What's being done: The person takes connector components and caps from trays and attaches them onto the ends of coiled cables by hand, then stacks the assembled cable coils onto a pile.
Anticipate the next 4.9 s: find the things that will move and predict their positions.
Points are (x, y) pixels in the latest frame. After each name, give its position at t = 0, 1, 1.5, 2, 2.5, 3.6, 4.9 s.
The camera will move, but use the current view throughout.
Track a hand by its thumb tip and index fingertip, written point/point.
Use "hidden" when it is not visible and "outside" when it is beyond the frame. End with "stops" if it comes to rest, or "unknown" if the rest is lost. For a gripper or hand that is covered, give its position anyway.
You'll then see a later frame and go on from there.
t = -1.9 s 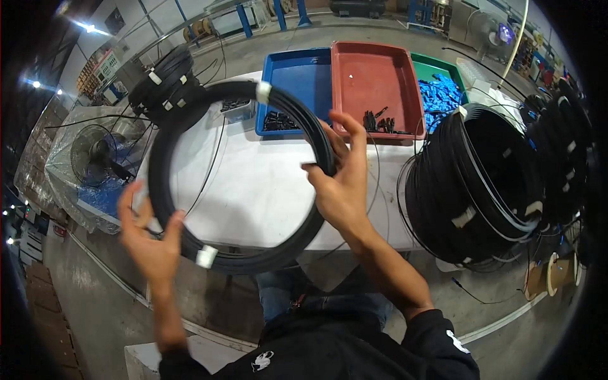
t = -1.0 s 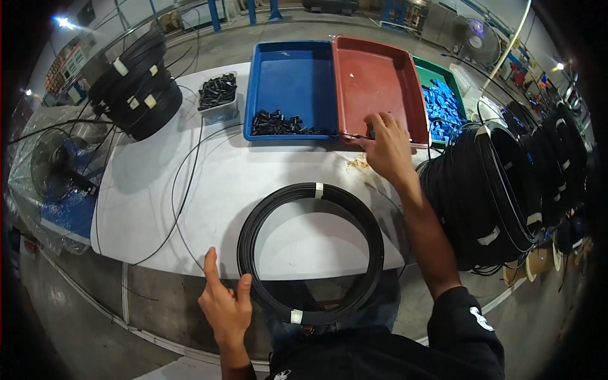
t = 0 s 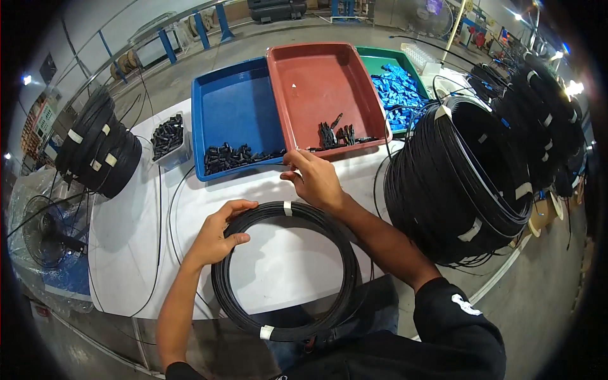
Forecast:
left hand: (247, 238)/(251, 208) (232, 162)/(236, 157) (240, 155)/(243, 150) (242, 159)/(245, 155) (227, 145)/(228, 141) (233, 169)/(250, 154) (281, 196)/(288, 185)
right hand: (285, 177)/(288, 159) (324, 141)/(314, 133) (322, 149)/(309, 136) (300, 155)/(297, 150) (305, 174)/(296, 165) (308, 193)/(299, 184) (318, 197)/(311, 195)

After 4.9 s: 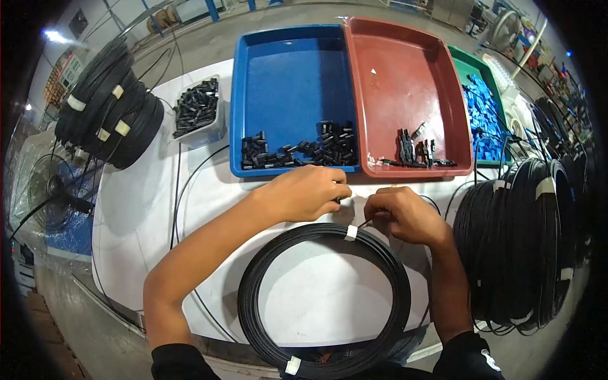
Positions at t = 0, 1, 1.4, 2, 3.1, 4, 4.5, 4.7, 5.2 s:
small black connector cap: hidden hidden hidden hidden hidden hidden hidden (308, 140) (331, 175)
left hand: (336, 209)/(346, 196) (306, 182)/(316, 177) (318, 180)/(342, 169) (301, 159)/(310, 150) (312, 165)/(307, 155) (298, 141)/(301, 128) (310, 147)/(314, 141) (303, 145)/(309, 136) (327, 184)/(317, 156)
right hand: (381, 221)/(373, 216) (383, 216)/(368, 214) (374, 217)/(367, 213) (371, 220)/(368, 214) (374, 194)/(370, 185) (377, 177)/(372, 170) (372, 181)/(366, 174) (368, 178)/(364, 171) (370, 183)/(369, 175)

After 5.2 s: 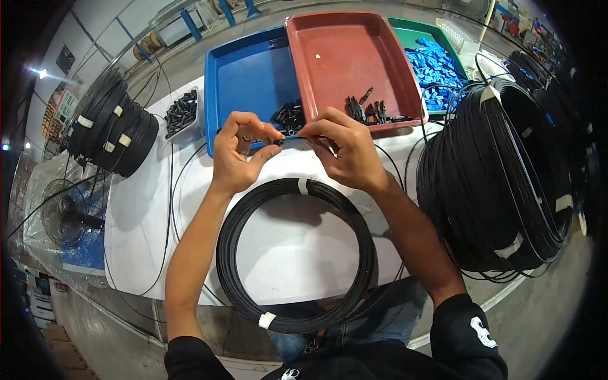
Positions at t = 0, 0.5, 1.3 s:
small black connector cap: (277, 142) (278, 145) (293, 152)
left hand: (278, 151)/(261, 127) (277, 154)/(257, 133) (293, 158)/(280, 141)
right hand: (310, 142)/(305, 134) (311, 148)/(304, 140) (299, 155)/(300, 144)

